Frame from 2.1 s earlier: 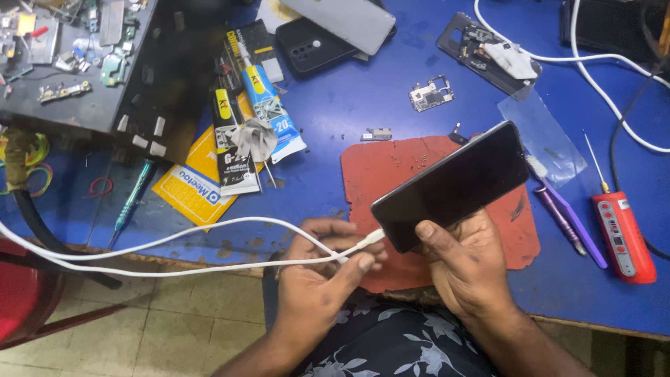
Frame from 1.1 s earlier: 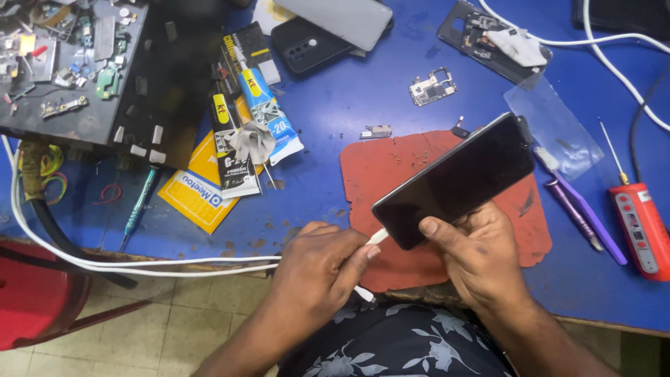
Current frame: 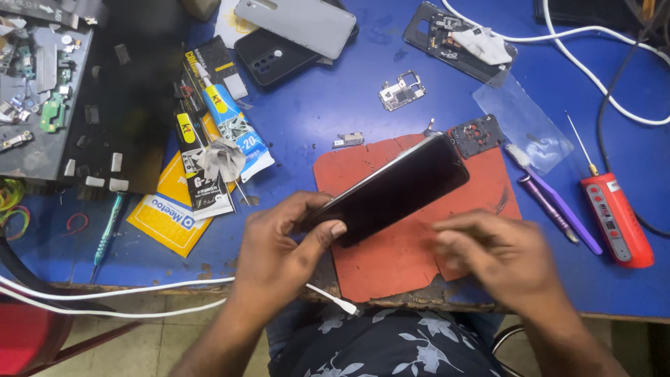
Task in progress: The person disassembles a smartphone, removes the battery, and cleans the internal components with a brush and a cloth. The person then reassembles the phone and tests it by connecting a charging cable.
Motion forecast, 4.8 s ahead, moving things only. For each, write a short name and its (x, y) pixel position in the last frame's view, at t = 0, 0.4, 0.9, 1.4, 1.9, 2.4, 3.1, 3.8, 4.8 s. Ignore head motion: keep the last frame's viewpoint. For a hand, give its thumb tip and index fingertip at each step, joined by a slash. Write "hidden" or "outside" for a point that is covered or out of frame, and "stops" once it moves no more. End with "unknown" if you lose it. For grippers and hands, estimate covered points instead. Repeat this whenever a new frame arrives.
black smartphone with open back: (389, 190) (395, 233) (392, 234) (394, 237) (394, 237) (395, 237) (393, 235) (398, 233) (400, 232)
white charging cable: (120, 312) (190, 276) (228, 262) stops
left hand: (339, 227)/(334, 209) (349, 248)/(353, 226) (352, 267)/(354, 238) (385, 275)/(381, 223) (380, 274)/(376, 233) (379, 275)/(376, 236) (368, 247)/(362, 217) (376, 240)/(391, 228) (381, 245)/(395, 232)
right hand: (451, 236)/(440, 226) (462, 257)/(477, 219) (432, 274)/(442, 219) stops

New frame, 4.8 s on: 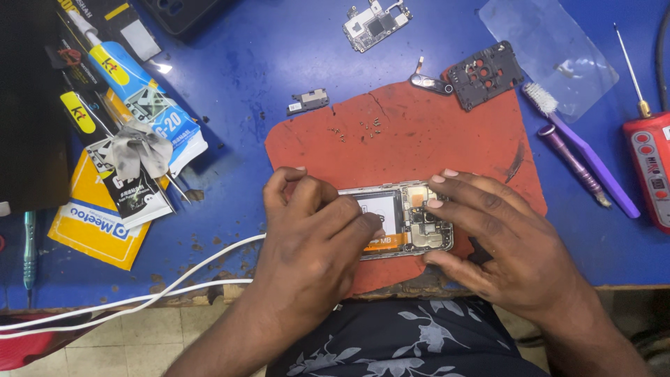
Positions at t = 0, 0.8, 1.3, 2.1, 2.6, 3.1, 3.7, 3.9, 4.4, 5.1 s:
black smartphone with open back: (381, 219) (380, 226) (382, 224) (383, 225) (383, 222) (396, 218) (375, 221) (370, 222) (368, 222) (364, 221)
left hand: (356, 239)/(373, 223) (351, 230)/(350, 225) (352, 230)/(348, 230) (348, 229)/(349, 229) (352, 240)/(369, 226) (377, 236)/(391, 222) (346, 225)/(351, 220) (339, 220)/(342, 216) (327, 218)/(328, 214) (334, 223)/(332, 215)
right hand: (425, 264)/(432, 202) (428, 265)/(436, 206) (431, 267)/(441, 206) (430, 266)/(440, 207) (422, 260)/(429, 203) (422, 261)/(429, 200) (421, 262)/(428, 203) (420, 261)/(429, 203) (420, 262)/(421, 210) (421, 259)/(405, 218)

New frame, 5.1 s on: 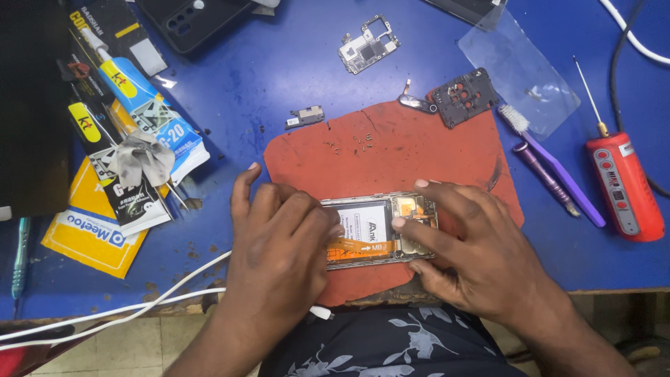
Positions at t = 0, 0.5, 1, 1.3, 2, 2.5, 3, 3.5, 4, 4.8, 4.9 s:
black smartphone with open back: (361, 229) (363, 232) (390, 191) (365, 158) (333, 171) (329, 177) (327, 182) (332, 183) (330, 183) (324, 168) (381, 213)
white charging cable: (131, 315) (131, 315) (54, 353) outside outside outside outside outside outside outside outside
left hand: (334, 231)/(332, 223) (346, 287)/(325, 225) (327, 223)/(342, 202) (326, 203)/(318, 184) (330, 246)/(297, 180) (330, 250)/(276, 166) (325, 253)/(257, 166) (325, 255)/(255, 166) (324, 255)/(259, 163) (284, 248)/(288, 208) (311, 263)/(335, 231)
right hand: (415, 268)/(400, 227) (408, 272)/(431, 212) (468, 228)/(508, 149) (498, 202)/(535, 160) (373, 237)/(394, 175) (372, 232)/(382, 173) (369, 235)/(379, 189) (369, 236)/(382, 187) (369, 237)/(382, 188) (508, 206)/(520, 202) (541, 202)/(556, 200)

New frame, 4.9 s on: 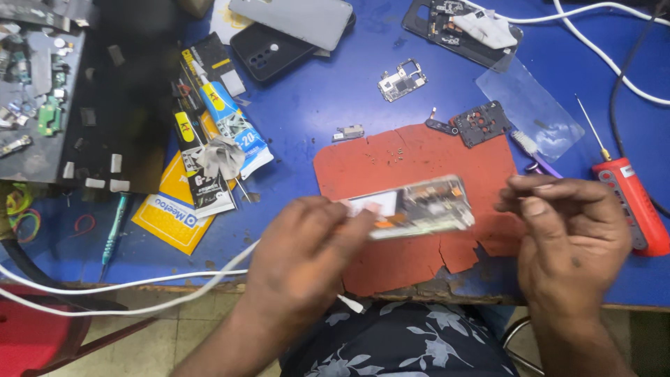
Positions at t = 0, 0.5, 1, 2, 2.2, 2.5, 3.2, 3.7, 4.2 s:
black smartphone with open back: (400, 209) (406, 217) (390, 227) stops
white charging cable: (136, 310) (154, 281) stops
left hand: (343, 241)/(365, 207) (383, 256)/(402, 219) (320, 246)/(338, 223) (294, 245)/(298, 226) (292, 249)/(300, 223) (293, 248)/(302, 222) (303, 237)/(307, 222) (300, 240)/(309, 222) (305, 238)/(312, 220)
right hand: (531, 201)/(543, 199) (512, 218)/(525, 213) (494, 220)/(501, 214) (486, 219)/(489, 222) (486, 220)/(489, 222) (486, 219)/(489, 223) (486, 218)/(490, 215) (487, 218)/(491, 217) (491, 218)/(496, 219)

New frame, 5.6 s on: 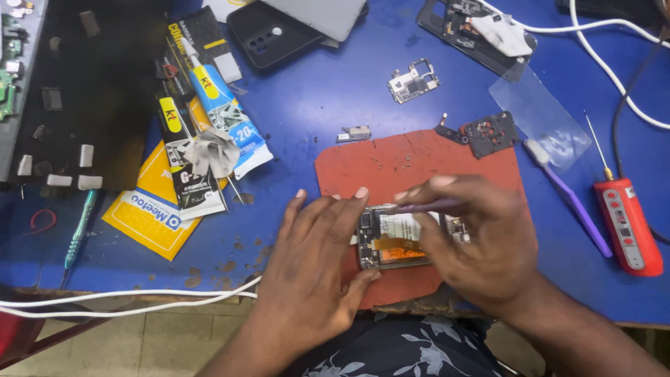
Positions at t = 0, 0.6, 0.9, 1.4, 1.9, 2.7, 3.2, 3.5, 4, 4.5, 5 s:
purple precision screwdriver: (424, 206) (384, 212) (368, 202) (371, 206) (370, 203) (376, 207) (384, 199) (380, 197) (378, 199) (378, 200) (364, 210)
left hand: (374, 274)/(358, 193) (371, 272)/(354, 189) (372, 272)/(355, 189) (367, 264)/(353, 186) (348, 226)/(353, 204) (355, 223)/(358, 202) (350, 225)/(351, 213) (356, 229)/(349, 221) (353, 231)/(352, 223) (353, 231)/(352, 224) (348, 235)/(349, 223)
right hand: (422, 216)/(454, 176) (382, 238)/(389, 201) (406, 219)/(371, 200) (403, 217)/(369, 195) (416, 215)/(373, 194) (415, 214)/(383, 192) (420, 208)/(397, 172) (407, 206)/(385, 174) (414, 205)/(386, 174) (413, 205)/(384, 179) (396, 222)/(362, 208)

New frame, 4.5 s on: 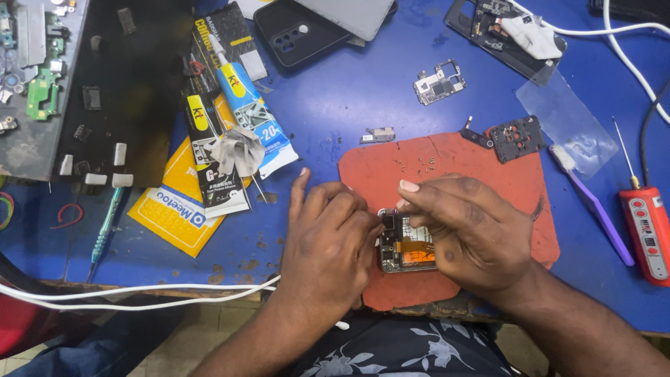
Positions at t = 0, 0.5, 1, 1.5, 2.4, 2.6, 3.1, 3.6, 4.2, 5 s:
black smartphone with open back: (416, 243) (416, 243) (416, 243) (416, 243) (416, 243) (416, 243) (416, 243) (416, 243) (416, 243) (461, 233)
purple precision screwdriver: (402, 204) (390, 213) (382, 206) (382, 208) (383, 212) (390, 200) (396, 205) (617, 167) (664, 230) (526, 252)
left hand: (374, 234)/(373, 226) (368, 237)/(370, 226) (372, 233)/(373, 221) (371, 224)/(368, 209) (357, 219)/(363, 205) (359, 222)/(362, 212) (357, 217)/(365, 209) (379, 197)/(377, 189) (396, 153)/(412, 141) (387, 251)/(406, 199)
right hand: (436, 210)/(412, 183) (419, 226)/(390, 212) (407, 223)/(380, 199) (417, 236)/(383, 210) (415, 215)/(383, 196) (427, 216)/(393, 188) (435, 211)/(403, 188) (597, 166)/(638, 132) outside (532, 256)/(517, 225)

